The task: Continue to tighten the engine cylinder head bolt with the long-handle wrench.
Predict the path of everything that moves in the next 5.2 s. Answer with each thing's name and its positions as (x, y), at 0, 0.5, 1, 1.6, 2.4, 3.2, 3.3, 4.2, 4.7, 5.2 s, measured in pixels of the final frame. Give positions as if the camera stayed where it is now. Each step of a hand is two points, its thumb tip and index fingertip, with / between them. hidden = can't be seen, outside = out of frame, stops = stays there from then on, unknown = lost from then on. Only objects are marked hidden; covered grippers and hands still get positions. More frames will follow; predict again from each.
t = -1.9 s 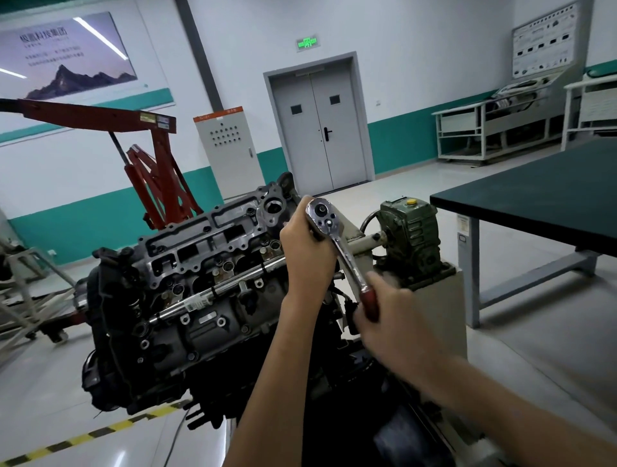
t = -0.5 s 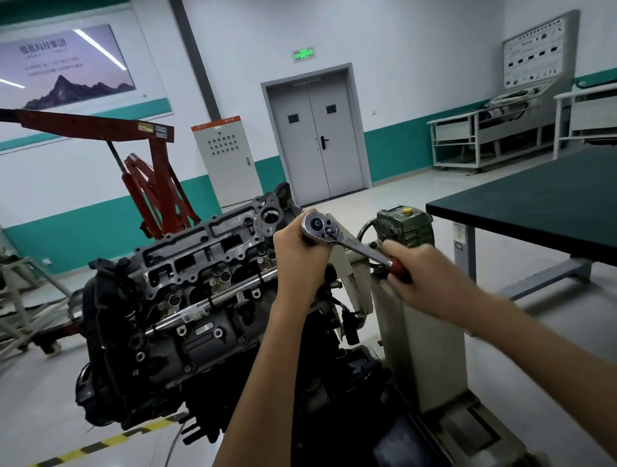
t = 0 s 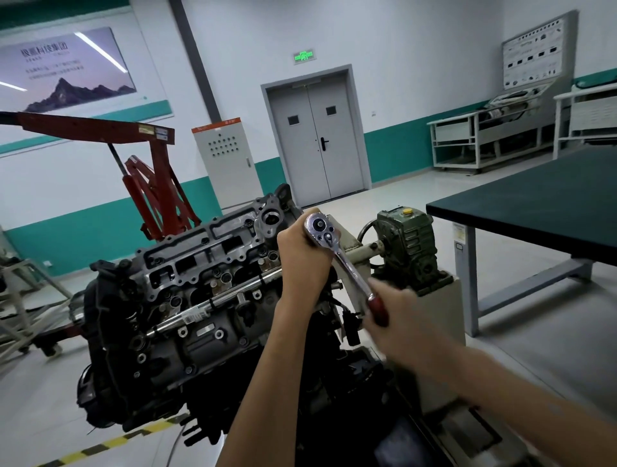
red-handled ratchet wrench with extension: (352, 272) (342, 284) (366, 241) (360, 258) (363, 254) (362, 249) (364, 243) (362, 262) (363, 246) (336, 284)
left hand: (328, 233)/(327, 240) (337, 236)/(331, 239) (328, 233)/(328, 241) (329, 232)/(330, 238) (330, 233)/(331, 240) (332, 219)/(324, 240) (331, 223)/(325, 241) (332, 228)/(331, 237) (328, 227)/(324, 244) (335, 228)/(328, 239)
right hand: (368, 306)/(363, 297) (339, 332)/(339, 325) (390, 264)/(383, 253) (382, 285)/(375, 275) (386, 281)/(378, 268) (387, 273)/(379, 259) (393, 263)/(386, 248) (371, 300)/(367, 289) (389, 269)/(383, 258) (335, 332)/(335, 324)

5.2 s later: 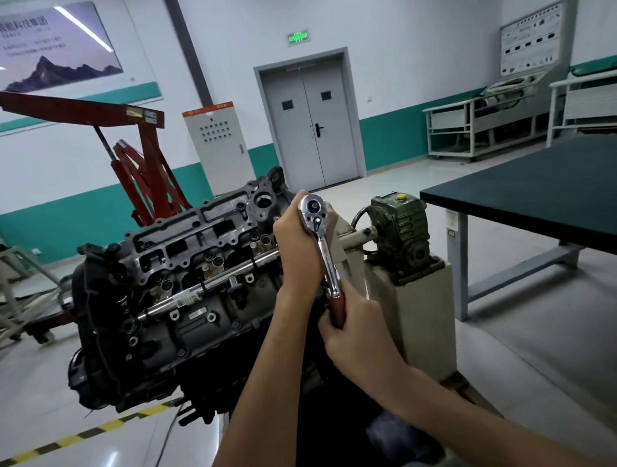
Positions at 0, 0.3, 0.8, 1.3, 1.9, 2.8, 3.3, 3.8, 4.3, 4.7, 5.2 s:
red-handled ratchet wrench with extension: (329, 266) (360, 227) (323, 262) (354, 245) (360, 220) (356, 225) (343, 253) (324, 260) (355, 227) (324, 263) (352, 248)
right hand: (327, 313)/(327, 305) (385, 250)/(380, 239) (325, 311)/(327, 303) (369, 279)/(367, 273) (387, 236)/(386, 223) (380, 254)/(380, 242) (354, 294)/(352, 285) (322, 307)/(325, 308) (380, 250)/(379, 240) (320, 314)/(322, 310) (358, 285)/(356, 274)

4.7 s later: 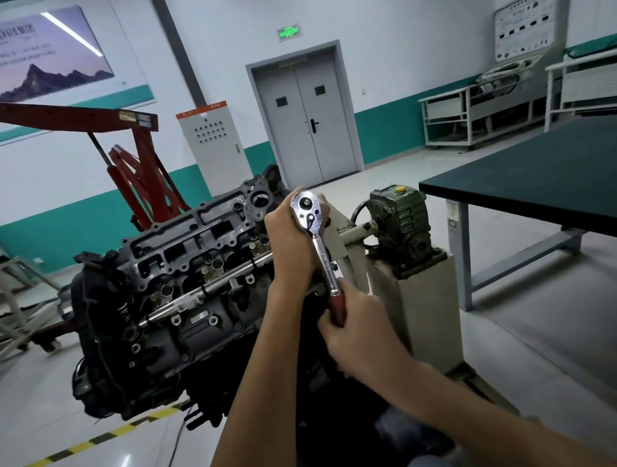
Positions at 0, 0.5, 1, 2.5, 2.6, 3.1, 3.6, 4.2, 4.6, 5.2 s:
red-handled ratchet wrench with extension: (324, 261) (352, 244) (360, 225) (370, 225) (366, 232) (346, 248) (325, 258) (354, 231) (333, 258) (326, 260)
left hand: (321, 201)/(317, 219) (320, 205)/(319, 214) (316, 211)/(318, 220) (332, 214)/(331, 219) (331, 214)/(333, 219) (324, 205)/(320, 220) (317, 192)/(313, 215) (314, 205)/(318, 214) (319, 202)/(316, 218) (322, 198)/(315, 217)
right hand: (322, 313)/(324, 308) (360, 282)/(358, 270) (383, 251)/(379, 243) (393, 251)/(386, 239) (390, 260)/(384, 253) (364, 284)/(359, 275) (325, 310)/(325, 301) (380, 262)/(375, 254) (336, 310)/(335, 301) (325, 311)/(327, 309)

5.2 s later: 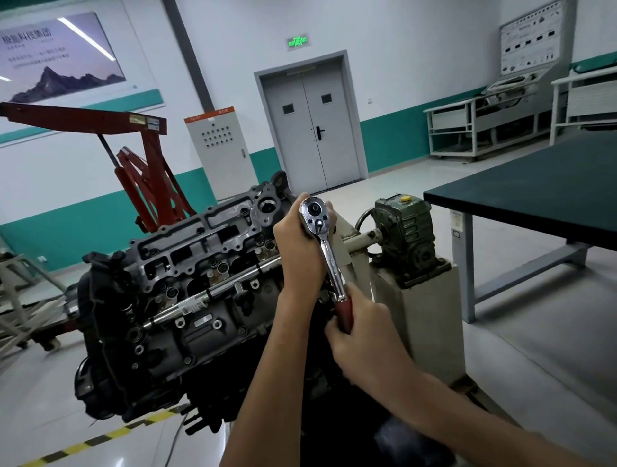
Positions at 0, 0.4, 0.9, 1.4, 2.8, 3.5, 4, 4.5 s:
red-handled ratchet wrench with extension: (333, 268) (365, 224) (344, 264) (335, 266) (350, 258) (360, 250) (364, 233) (330, 270)
right hand: (331, 318)/(333, 317) (394, 245)/(393, 237) (356, 303)/(355, 293) (339, 314)/(336, 300) (358, 301)/(359, 291) (372, 289)/(368, 282) (388, 261)/(382, 252) (330, 322)/(326, 309)

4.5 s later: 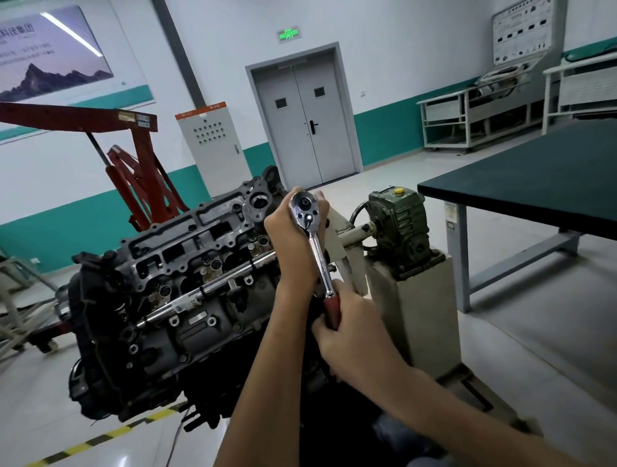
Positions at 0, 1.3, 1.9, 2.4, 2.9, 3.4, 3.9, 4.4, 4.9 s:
red-handled ratchet wrench with extension: (321, 264) (342, 250) (356, 229) (346, 246) (331, 264) (360, 231) (347, 242) (335, 257) (355, 223)
left hand: (325, 195)/(319, 215) (317, 199)/(315, 216) (319, 205)/(313, 220) (318, 207)/(313, 225) (329, 199)/(322, 213) (324, 210)/(322, 223) (318, 199)/(315, 224) (322, 201)/(319, 217) (322, 204)/(311, 227)
right hand: (323, 316)/(318, 303) (349, 295)/(350, 285) (382, 256)/(375, 250) (368, 275)/(364, 267) (327, 314)/(330, 309) (381, 265)/(373, 258) (365, 279)/(358, 270) (338, 307)/(338, 301) (384, 245)/(376, 233)

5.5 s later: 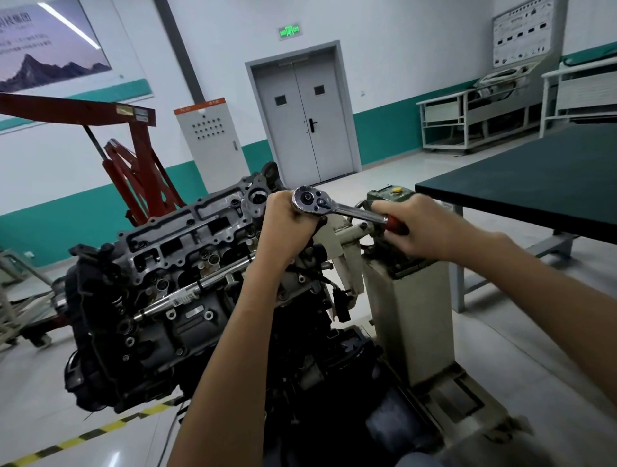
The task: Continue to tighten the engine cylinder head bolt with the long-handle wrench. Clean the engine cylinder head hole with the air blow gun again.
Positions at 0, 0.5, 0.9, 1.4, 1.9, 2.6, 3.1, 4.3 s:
red-handled ratchet wrench with extension: (357, 213) (324, 257) (352, 222) (355, 228) (328, 254) (339, 238) (381, 204) outside
left hand: (316, 205)/(314, 219) (311, 185)/(312, 216) (311, 200)/(314, 215) (314, 202)/(308, 225) (313, 198)/(312, 220) (295, 205)/(304, 213) (323, 164)/(331, 175) outside
right hand: (382, 231)/(374, 221) (329, 306)/(327, 297) (377, 251)/(371, 243) (378, 257)/(368, 249) (338, 299)/(339, 294) (337, 279)/(363, 285) (380, 252)/(400, 264) outside

